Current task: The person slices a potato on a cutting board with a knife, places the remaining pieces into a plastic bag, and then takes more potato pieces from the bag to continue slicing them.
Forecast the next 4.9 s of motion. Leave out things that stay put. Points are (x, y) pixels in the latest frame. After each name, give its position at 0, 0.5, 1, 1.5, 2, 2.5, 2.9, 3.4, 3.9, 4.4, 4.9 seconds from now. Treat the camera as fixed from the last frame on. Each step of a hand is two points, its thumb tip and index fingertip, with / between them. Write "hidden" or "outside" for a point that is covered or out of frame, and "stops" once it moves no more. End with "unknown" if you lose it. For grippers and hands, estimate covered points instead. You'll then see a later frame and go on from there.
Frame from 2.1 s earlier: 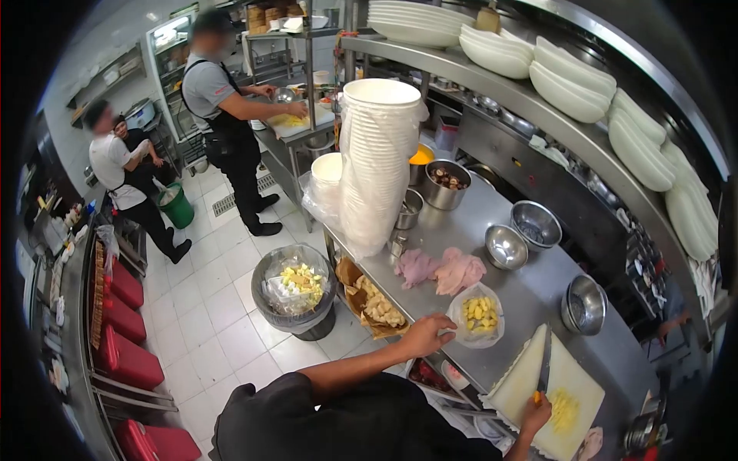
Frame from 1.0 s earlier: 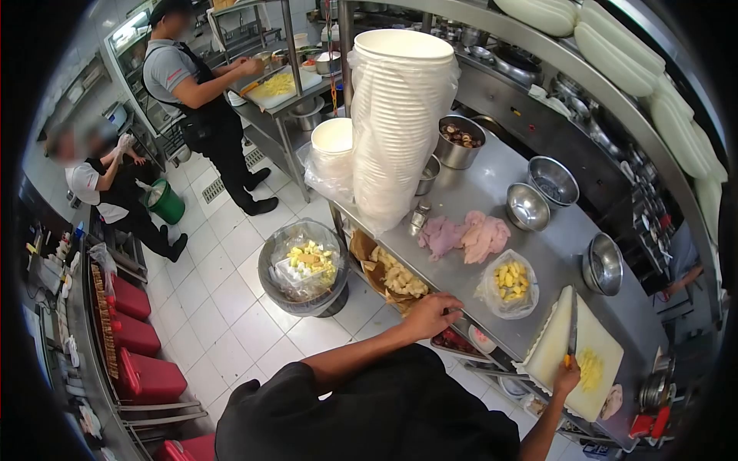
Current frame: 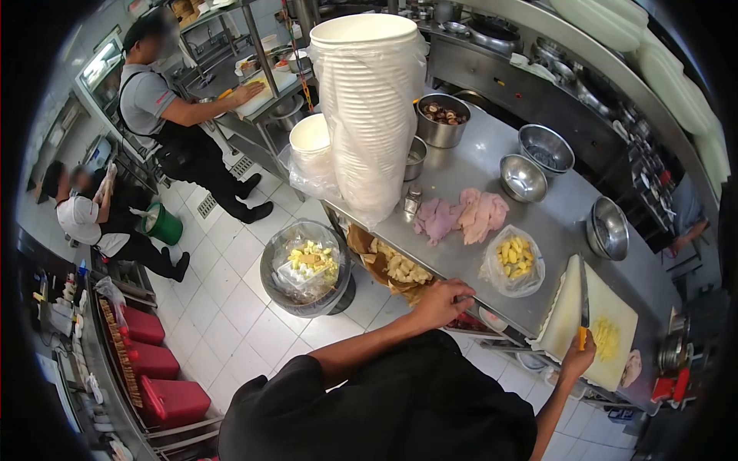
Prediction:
knife with orange handle: (585, 313) (584, 314) (586, 316) (586, 316) (586, 316) (586, 316) (586, 316) (581, 315) (574, 340) (588, 356) (593, 318)
clear plastic bag of potato pieces: (513, 260) (513, 260) (513, 260) (513, 260) (515, 264) (503, 261) (498, 244) stops
left hand: (470, 302)/(473, 294) (468, 309)/(470, 300) (471, 305)/(473, 296) (496, 277)/(498, 269) (502, 260)/(500, 248) (478, 271)/(471, 256) (490, 268)/(486, 261) (531, 319)/(528, 316) (564, 329)/(560, 326) (563, 327)/(561, 325) (492, 229)/(473, 224)
right hand: (577, 339)/(589, 330) (568, 338)/(581, 329) (563, 341)/(576, 332) (533, 344)/(537, 337) (528, 309)/(545, 298) (530, 271)/(528, 268) (535, 263)/(541, 252) (577, 349)/(584, 340) (579, 364)/(571, 367) (585, 379)/(580, 383) (585, 307)/(590, 298)

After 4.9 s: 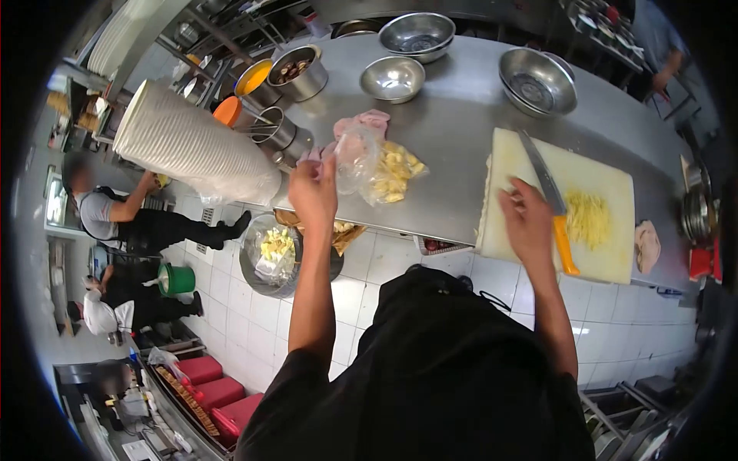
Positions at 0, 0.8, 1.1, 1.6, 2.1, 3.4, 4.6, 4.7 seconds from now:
left hand: (331, 159)/(313, 164) (350, 168)/(358, 163) (366, 171)/(358, 156) (358, 139)/(364, 139) (373, 186)/(373, 182) (372, 192)/(375, 182) (373, 187)/(369, 177) (373, 187)/(369, 177)
right hand: (497, 195)/(508, 180) (431, 157)/(426, 161) (426, 141)/(423, 147) (434, 169)/(430, 162) (442, 169)/(447, 164) (513, 245)/(516, 233) (555, 242)/(565, 223) (555, 239)/(564, 220)

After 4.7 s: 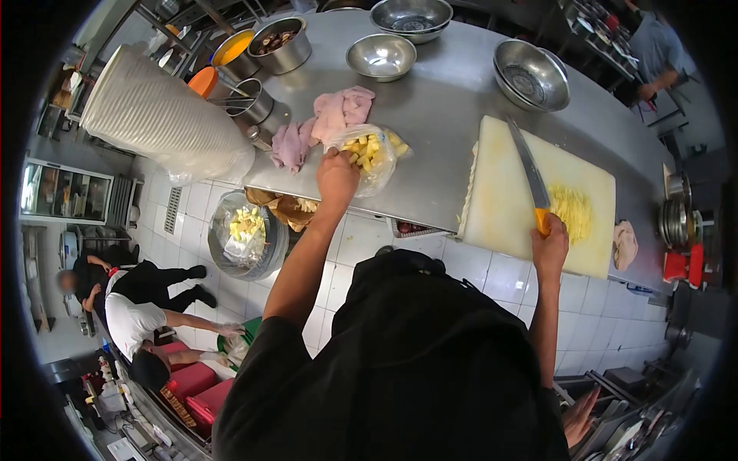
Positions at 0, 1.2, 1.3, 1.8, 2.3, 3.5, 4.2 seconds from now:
knife with orange handle: (537, 188) (507, 204) (506, 206) (504, 206) (506, 207) stops
left hand: (353, 166)/(349, 156) (498, 197)/(497, 189) (498, 197)/(497, 192) (496, 200)/(497, 196) (496, 201)/(496, 198) (497, 200)/(497, 197) (499, 197)/(500, 194)
right hand: (538, 232)/(548, 213) (497, 226)/(507, 215) (498, 228)/(508, 216) (500, 228)/(509, 217) (503, 229)/(511, 221) (506, 234)/(513, 224) (506, 235)/(513, 227)

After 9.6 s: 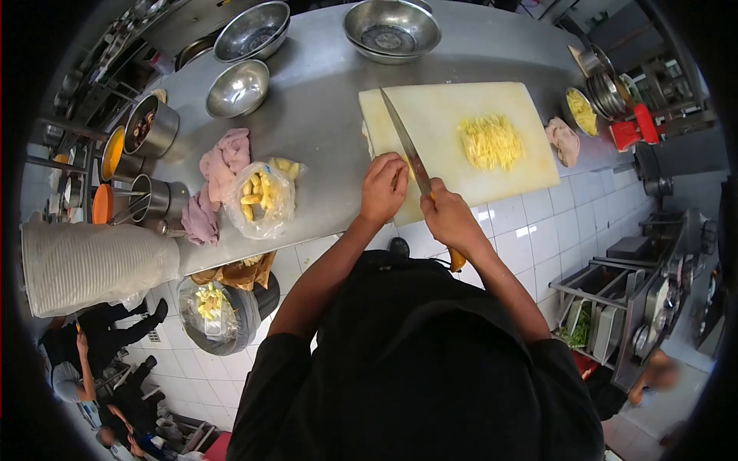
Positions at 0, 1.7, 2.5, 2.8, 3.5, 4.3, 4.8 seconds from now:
right hand: (425, 198)/(432, 191) (424, 188)/(429, 185) (425, 193)/(430, 187) (417, 186)/(423, 182) (423, 190)/(429, 186) (423, 188)/(428, 184) (418, 186)/(423, 178)

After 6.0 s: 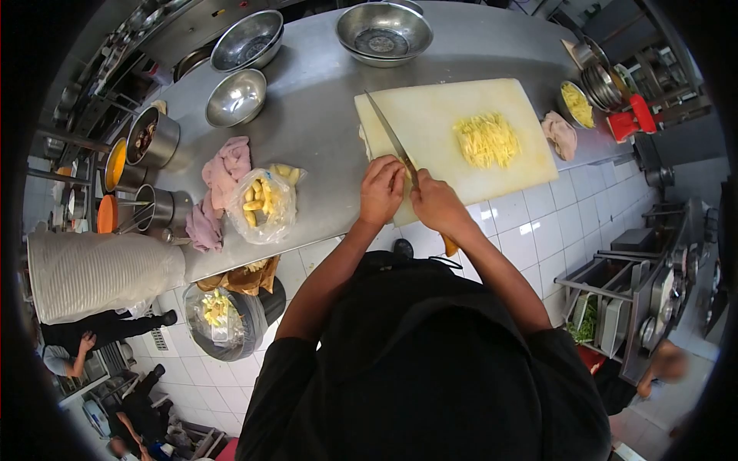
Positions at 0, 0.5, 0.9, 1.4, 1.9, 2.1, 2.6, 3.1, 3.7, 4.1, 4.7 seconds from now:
knife with orange handle: (411, 169) (415, 169) (414, 171) (413, 167) (412, 170) (412, 170) (416, 168) (415, 174) (431, 169) (425, 166) (433, 170)
right hand: (415, 187)/(421, 183) (421, 191)/(428, 187) (420, 191)/(426, 187) (422, 188)/(427, 184) (419, 190)/(425, 186) (418, 190)/(424, 185) (422, 188)/(428, 185) (422, 193)/(427, 188) (434, 186)/(430, 186) (433, 184)/(431, 185) (441, 184)/(439, 186)

